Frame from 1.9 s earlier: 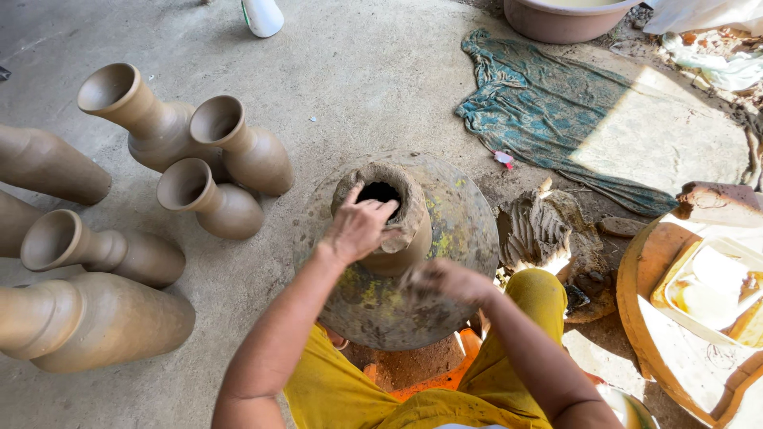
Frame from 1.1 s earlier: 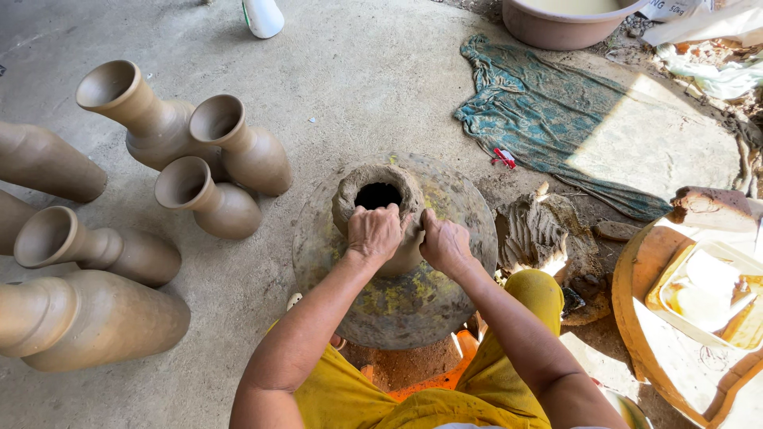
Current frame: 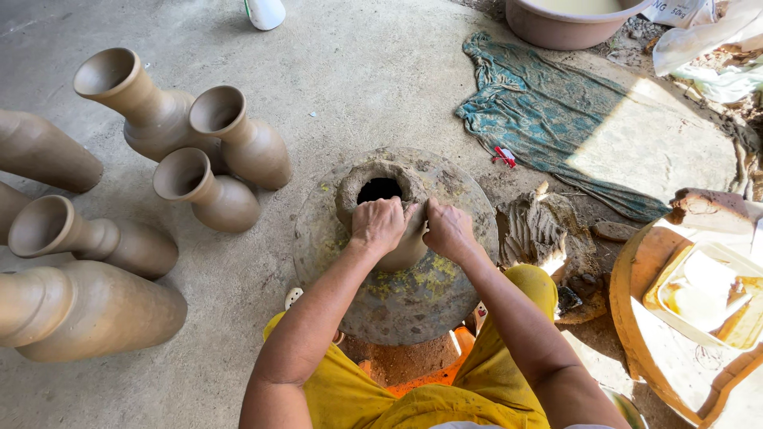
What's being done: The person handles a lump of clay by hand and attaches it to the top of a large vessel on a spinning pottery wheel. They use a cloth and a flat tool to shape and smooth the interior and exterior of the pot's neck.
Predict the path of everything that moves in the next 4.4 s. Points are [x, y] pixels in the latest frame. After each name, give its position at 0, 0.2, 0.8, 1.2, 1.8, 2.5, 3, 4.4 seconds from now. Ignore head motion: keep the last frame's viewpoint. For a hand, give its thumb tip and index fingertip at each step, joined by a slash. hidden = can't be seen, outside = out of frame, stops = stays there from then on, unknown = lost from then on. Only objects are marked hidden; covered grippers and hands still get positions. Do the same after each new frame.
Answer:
left hand: [417, 206]/[394, 214] [419, 202]/[396, 216] [344, 197]/[327, 169] [331, 260]/[322, 247] [352, 267]/[347, 253] [335, 204]/[318, 176] [347, 201]/[331, 172] [374, 182]/[378, 134]
right hand: [434, 230]/[436, 213] [430, 239]/[435, 221] [412, 326]/[403, 316] [554, 249]/[547, 234] [649, 216]/[658, 217] [429, 154]/[420, 136] [397, 192]/[400, 157] [443, 274]/[450, 273]

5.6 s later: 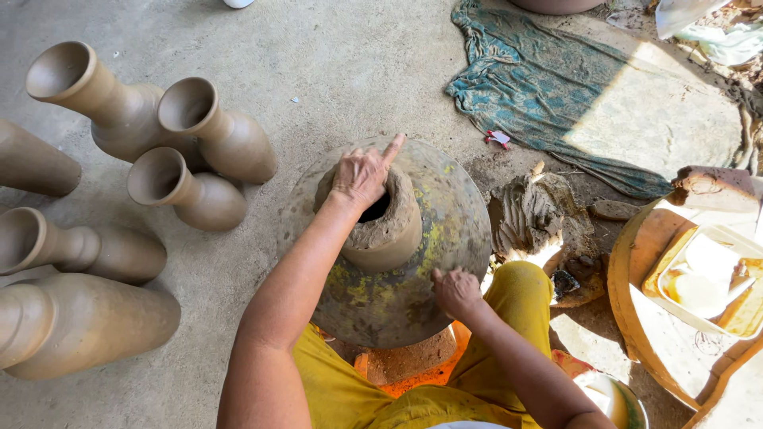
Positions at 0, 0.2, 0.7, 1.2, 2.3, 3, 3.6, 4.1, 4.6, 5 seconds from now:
left hand: [371, 171]/[399, 133] [383, 163]/[414, 130] [383, 158]/[417, 128] [386, 157]/[417, 129] [386, 161]/[414, 137] [379, 166]/[411, 136] [382, 161]/[419, 139] [376, 169]/[407, 136] [363, 176]/[385, 132] [383, 166]/[409, 135]
right hand: [441, 280]/[439, 271] [423, 296]/[424, 289] [435, 275]/[442, 267] [428, 282]/[429, 271] [432, 279]/[440, 271] [429, 287]/[431, 265] [430, 296]/[436, 284] [453, 285]/[438, 267] [425, 299]/[429, 282] [410, 322]/[402, 303]

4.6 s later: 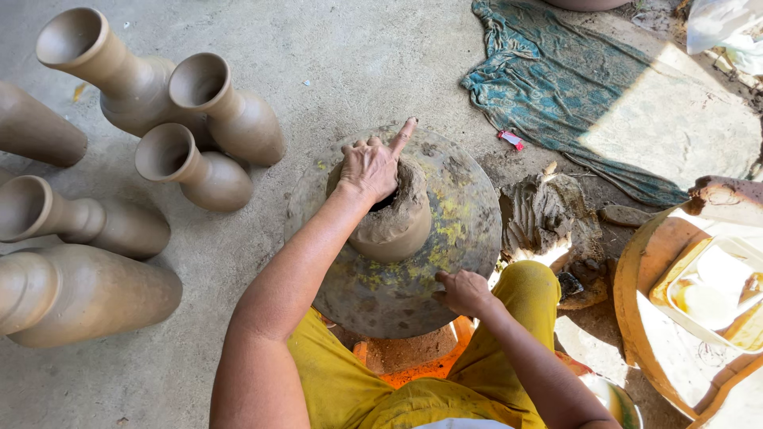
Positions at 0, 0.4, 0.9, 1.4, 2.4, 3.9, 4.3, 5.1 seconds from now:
left hand: [381, 167]/[407, 122] [401, 157]/[431, 127] [390, 167]/[423, 119] [392, 153]/[416, 99] [391, 162]/[415, 115] [389, 149]/[424, 114] [383, 159]/[401, 110] [385, 172]/[370, 116]
right hand: [433, 295]/[437, 278] [416, 316]/[409, 297] [452, 272]/[459, 255] [422, 314]/[424, 293] [426, 308]/[431, 289] [404, 325]/[405, 304] [405, 326]/[404, 302] [436, 288]/[448, 257]

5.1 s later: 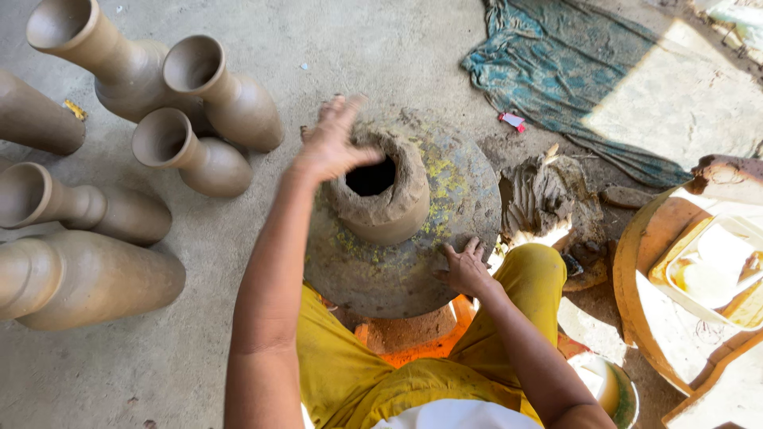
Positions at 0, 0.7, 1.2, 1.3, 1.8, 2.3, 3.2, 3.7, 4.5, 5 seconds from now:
round pottery wheel: [396, 216] [388, 212] [388, 217] [388, 211] [382, 207] [381, 208] [386, 209] [379, 209] [362, 211] [362, 205]
tall cylindrical wet clay vessel: [378, 188] [372, 181] [371, 185] [372, 182] [370, 173] [371, 173] [370, 173] [356, 178] [319, 191] [317, 185]
left hand: [378, 158]/[361, 100] [291, 227]/[257, 238] [295, 252]/[280, 262] [306, 263]/[293, 274] [427, 319]/[427, 320] [430, 328]/[422, 321] [429, 330]/[420, 321] [424, 332]/[416, 320] [413, 341]/[407, 332] [409, 349]/[403, 338]
right hand: [431, 274]/[443, 243] [436, 163]/[430, 150] [410, 154]/[409, 145] [412, 153]/[411, 144] [415, 152]/[415, 145] [417, 154]/[416, 146] [412, 162]/[412, 153] [441, 205]/[436, 199] [588, 272]/[600, 258] [553, 373]/[553, 368]

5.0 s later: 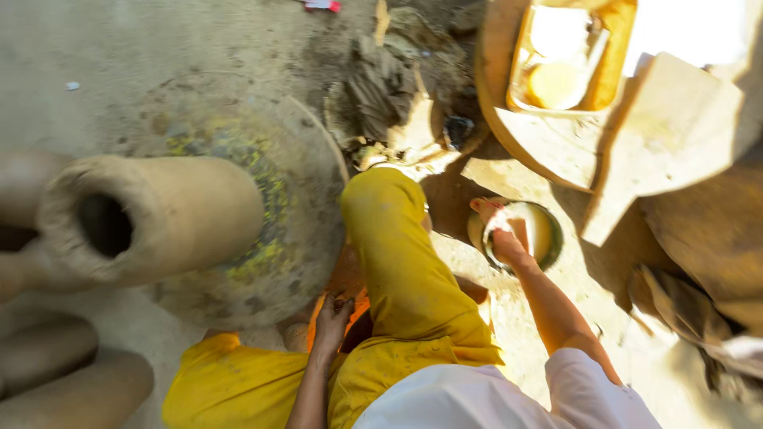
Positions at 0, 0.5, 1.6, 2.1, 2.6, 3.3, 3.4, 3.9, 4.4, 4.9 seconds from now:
round pottery wheel: [221, 203] [241, 200] [245, 197] [239, 198] [248, 195] [253, 187] [246, 189] [248, 188] [247, 195] [252, 188]
tall cylindrical wet clay vessel: [153, 218] [188, 189] [158, 205] [172, 194] [163, 197] [166, 194] [164, 194] [168, 191] [170, 193] [161, 198]
left hand: [353, 300]/[347, 290] [253, 307]/[250, 311] [362, 285]/[359, 272] [363, 303]/[358, 291] [168, 274]/[157, 287] [179, 286]/[181, 302] [216, 292]/[218, 296] [233, 298]/[240, 304] [184, 295]/[202, 300] [363, 275]/[360, 263]
right hand: [498, 231]/[497, 226] [566, 190]/[568, 176] [123, 172]/[78, 126] [139, 155]/[97, 105] [134, 148]/[104, 111] [132, 147]/[96, 103] [132, 147]/[94, 103] [130, 139]/[99, 100] [140, 137]/[100, 94] [123, 147]/[76, 102]

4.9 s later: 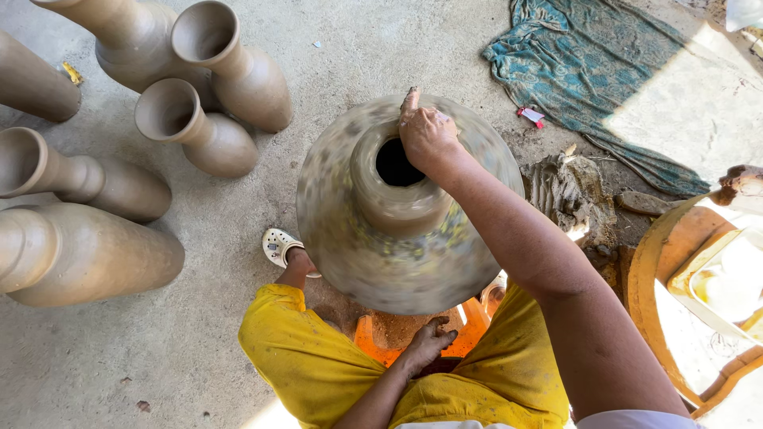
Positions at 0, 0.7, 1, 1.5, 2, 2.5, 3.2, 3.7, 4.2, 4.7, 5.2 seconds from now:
round pottery wheel: [409, 205] [405, 203] [406, 203] [408, 201] [404, 202] [401, 202] [406, 202] [404, 198] [404, 200] [388, 196] [384, 201]
tall cylindrical wet clay vessel: [402, 175] [402, 174] [401, 171] [401, 173] [399, 173] [397, 171] [401, 172] [401, 167] [406, 164] [360, 156] [352, 167]
left hand: [455, 333]/[446, 321] [454, 335]/[446, 321] [454, 334]/[445, 321] [442, 334]/[445, 328] [350, 281]/[329, 284] [327, 269]/[305, 278] [412, 297]/[425, 310] [447, 326]/[440, 315] [449, 329]/[441, 314] [419, 334]/[414, 316] [410, 331]/[403, 312]
right hand: [417, 130]/[420, 87] [420, 133]/[415, 80] [422, 132]/[416, 80] [420, 138]/[413, 78] [422, 138]/[414, 77] [420, 136]/[414, 79] [421, 139]/[417, 79] [423, 138]/[419, 76] [422, 134]/[440, 54] [621, 347]/[622, 340] [536, 370]/[533, 367]

